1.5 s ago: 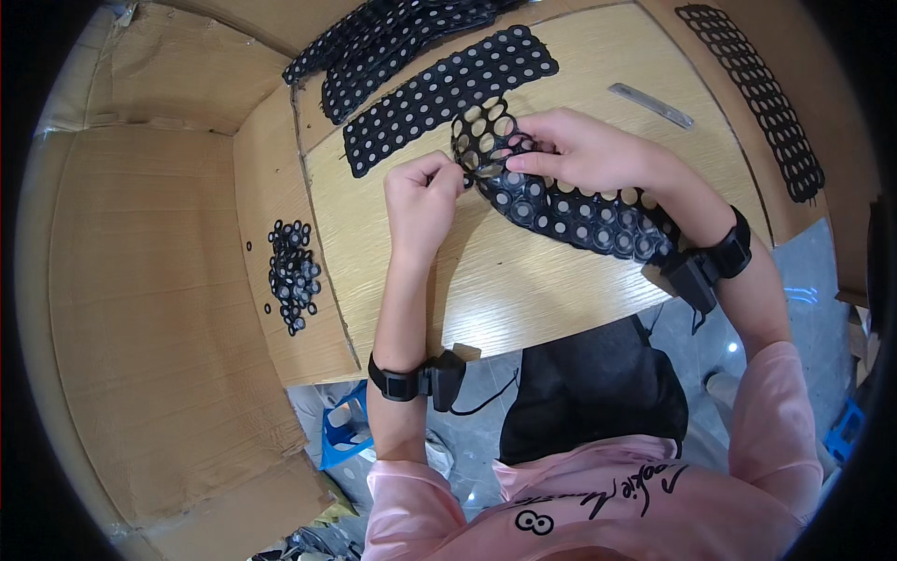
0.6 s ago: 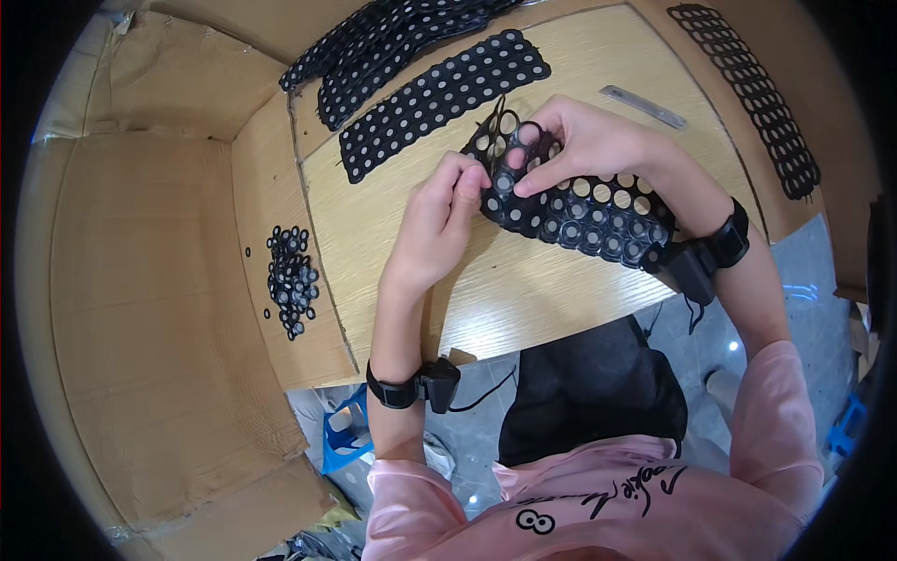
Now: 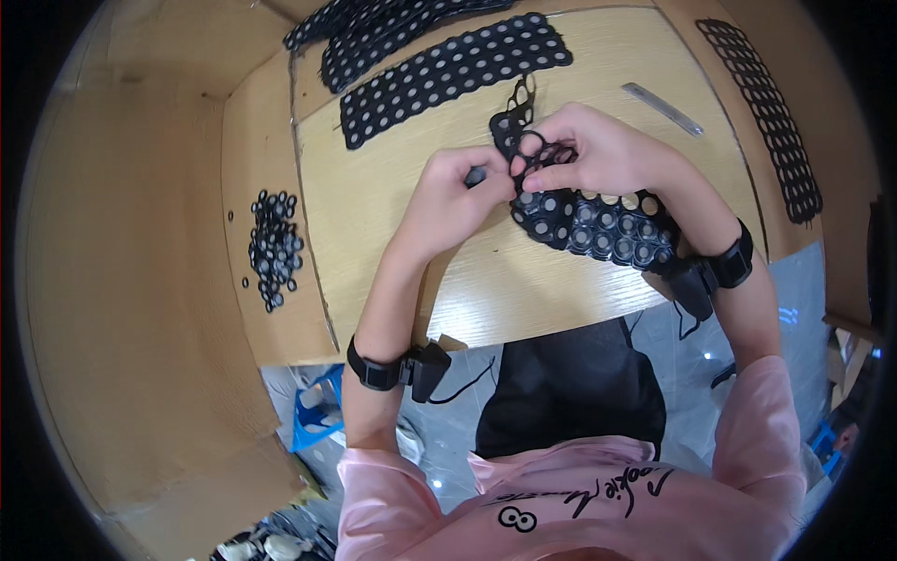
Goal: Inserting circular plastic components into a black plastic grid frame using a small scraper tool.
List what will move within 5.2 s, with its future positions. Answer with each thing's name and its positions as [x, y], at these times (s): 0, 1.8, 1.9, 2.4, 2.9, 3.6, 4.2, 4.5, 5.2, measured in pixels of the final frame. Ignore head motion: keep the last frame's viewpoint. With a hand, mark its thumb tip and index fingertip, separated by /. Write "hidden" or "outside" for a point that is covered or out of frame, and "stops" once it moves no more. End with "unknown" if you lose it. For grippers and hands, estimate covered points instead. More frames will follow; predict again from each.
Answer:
black perforated grid sheet: [563, 208] [565, 200] [569, 203] [567, 200] [560, 177] [554, 176] [558, 178] [563, 174] [566, 166]
handful of small black rings: [475, 175] [480, 187] [480, 184] [443, 171] [408, 160] hidden hidden hidden [428, 149]
left hand: [498, 180]/[507, 182] [517, 184]/[511, 193] [521, 192]/[515, 201] [486, 169]/[480, 187] [411, 139]/[424, 142] [496, 143]/[498, 156] [518, 175]/[531, 187] [497, 147]/[513, 155] [415, 110]/[447, 113]
right hand: [528, 191]/[523, 182] [536, 185]/[527, 171] [543, 204]/[532, 191] [542, 192]/[527, 175] [548, 172]/[546, 153] [545, 174]/[531, 143] [551, 195]/[539, 169] [550, 174]/[537, 148] [569, 184]/[571, 156]

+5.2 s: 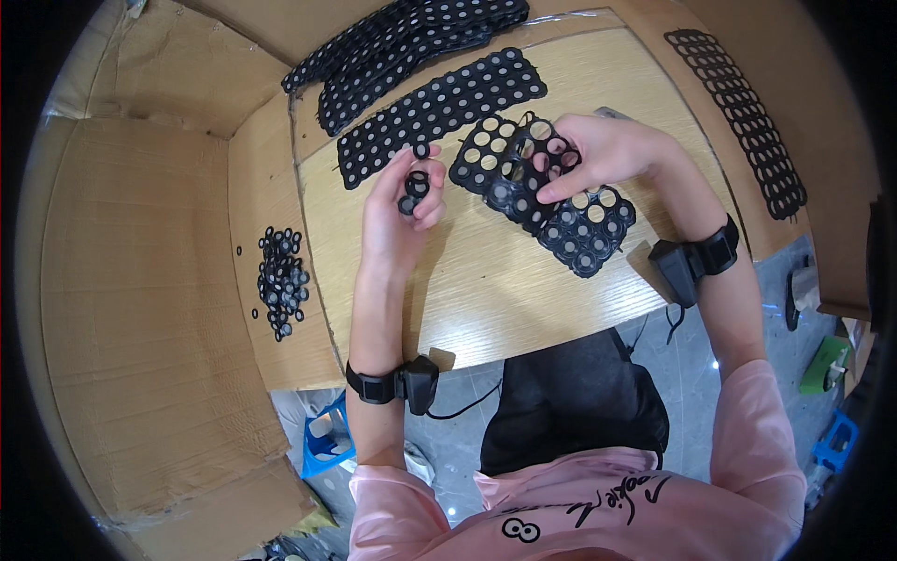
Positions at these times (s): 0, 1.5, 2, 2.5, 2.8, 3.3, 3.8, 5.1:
black perforated grid sheet: [541, 194] [526, 197] [532, 182] [528, 194] [521, 186] [517, 185] [524, 174] [512, 182]
handful of small black rings: [415, 187] hidden [395, 203] [461, 197] [462, 201] [433, 193] [405, 186] [470, 217]
left hand: [401, 152]/[431, 152] [498, 223]/[501, 227] [404, 182]/[415, 184] [491, 189]/[480, 183] [490, 191]/[484, 184] [495, 196]/[507, 198] [401, 153]/[422, 149] [502, 203]/[507, 196]
right hand: [543, 210]/[546, 183] [524, 238]/[522, 223] [522, 179]/[518, 163] [501, 181]/[518, 176] [512, 191]/[505, 172] [514, 202]/[509, 191] [526, 180]/[520, 163] [522, 206]/[508, 188]

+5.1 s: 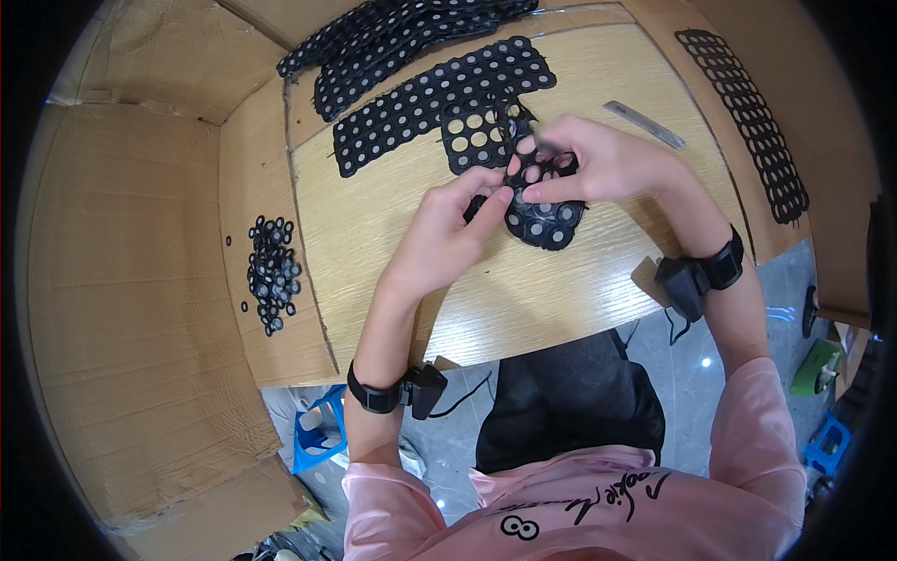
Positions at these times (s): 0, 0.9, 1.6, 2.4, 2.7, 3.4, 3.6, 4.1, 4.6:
black perforated grid sheet: [519, 174] [527, 157] [520, 159] [516, 152] [519, 144] [504, 145] [503, 146] [503, 144] [502, 138]
handful of small black rings: [474, 209] [421, 163] [467, 191] [433, 175] [414, 169] [443, 186] [453, 184] [460, 194] hidden
left hand: [508, 195]/[513, 189] [429, 146]/[451, 142] [492, 171]/[491, 173] [459, 156]/[473, 161] [405, 140]/[427, 144] [471, 161]/[476, 168] [476, 163]/[480, 159] [490, 169]/[495, 168] [467, 158]/[480, 159]
right hand: [529, 199]/[515, 180] [538, 171]/[531, 157] [524, 195]/[511, 167] [529, 169]/[515, 145] [528, 150]/[521, 131] [521, 172]/[502, 133] [519, 170]/[506, 135] [515, 180]/[496, 144] [525, 157]/[493, 119]

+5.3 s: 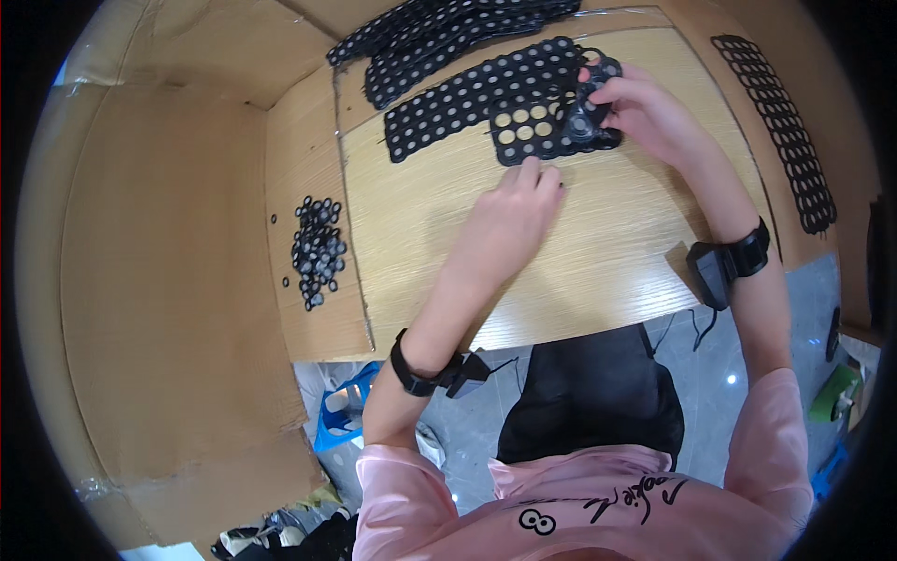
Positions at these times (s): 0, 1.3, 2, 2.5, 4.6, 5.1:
black perforated grid sheet: [565, 122] [562, 129] [595, 117] [614, 144] [596, 176] [595, 162]
left hand: [558, 194]/[544, 186] [308, 188]/[297, 189] [517, 140]/[486, 120] [517, 164]/[514, 163] [498, 152]/[499, 166] [428, 141]/[434, 146]
right hand: [598, 89]/[584, 75] [580, 102]/[590, 94] [661, 112]/[666, 94] [707, 132]/[715, 102] [520, 179]/[513, 165] [515, 140]/[513, 119]

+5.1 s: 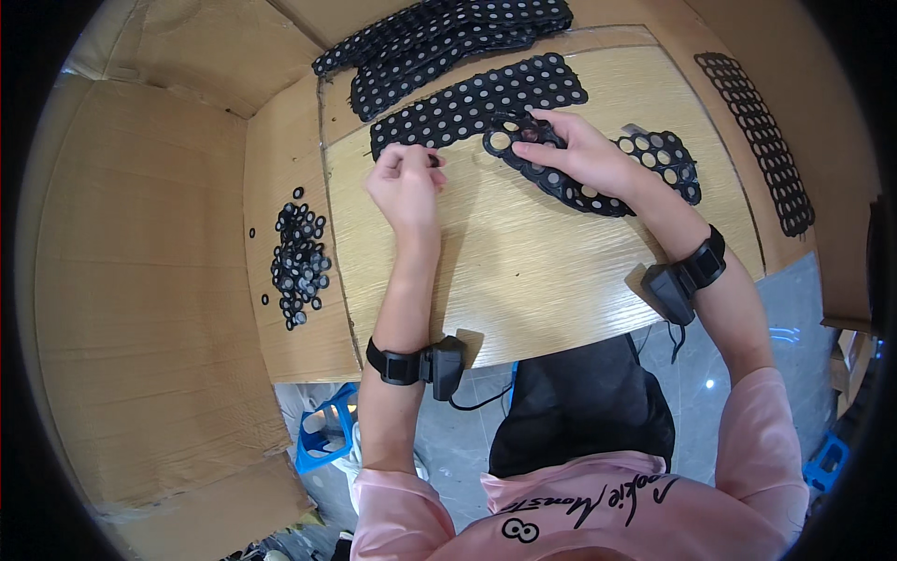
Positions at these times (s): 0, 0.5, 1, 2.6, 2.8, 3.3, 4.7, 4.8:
black perforated grid sheet: [589, 177] [593, 181] [597, 187] [589, 179] [584, 181] [591, 195] [601, 199] [602, 199]
handful of small black rings: [433, 161] [493, 154] hidden [434, 176] [476, 168] hidden [486, 177] [487, 177]
left hand: [421, 153]/[427, 158] [497, 166]/[503, 144] [509, 170]/[510, 159] [421, 166]/[428, 169] [455, 162]/[467, 156] [503, 174]/[510, 168] [520, 179]/[514, 171] [522, 178]/[515, 174]
right hand: [512, 154]/[507, 133] [513, 151]/[509, 150] [520, 170]/[510, 163] [526, 144]/[524, 145] [523, 145]/[515, 144] [527, 174]/[515, 146] [525, 172]/[520, 168] [526, 173]/[523, 171]

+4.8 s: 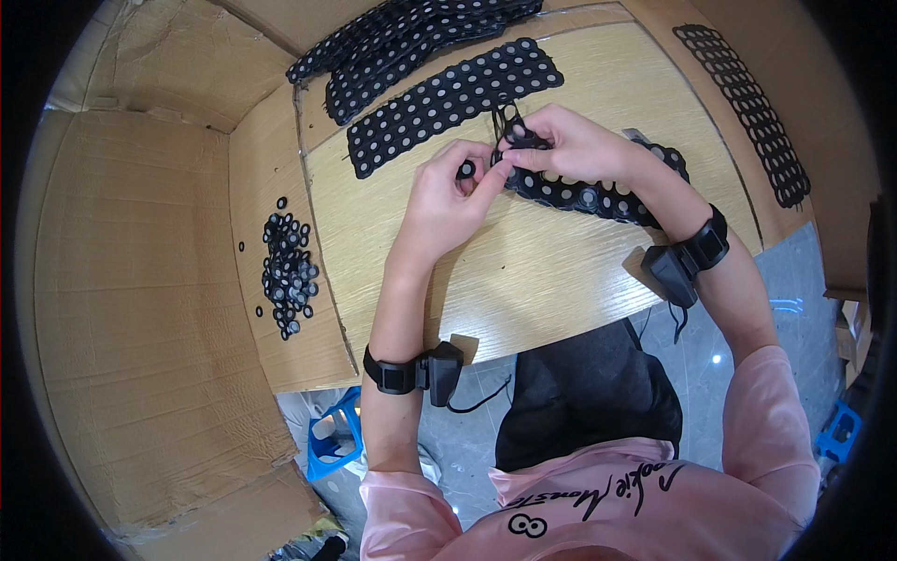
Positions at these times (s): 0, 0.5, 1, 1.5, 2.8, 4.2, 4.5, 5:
black perforated grid sheet: [586, 182] [586, 180] [574, 176] [559, 170] [561, 182] [550, 195] [561, 215] [553, 201]
handful of small black rings: [465, 170] [464, 167] [452, 159] [441, 151] [468, 190] [407, 168] [439, 173] hidden
left hand: [501, 168]/[495, 164] [490, 151]/[497, 162] [446, 130]/[461, 141] [421, 130]/[441, 129] [499, 175]/[497, 171] [396, 158]/[404, 163] [435, 136]/[444, 158] [445, 140]/[454, 150]
right hand: [505, 162]/[502, 161] [502, 155]/[501, 158] [501, 142]/[490, 136] [517, 141]/[508, 139] [509, 158]/[504, 153] [499, 140]/[503, 144] [515, 183]/[499, 150] [512, 178]/[504, 161]

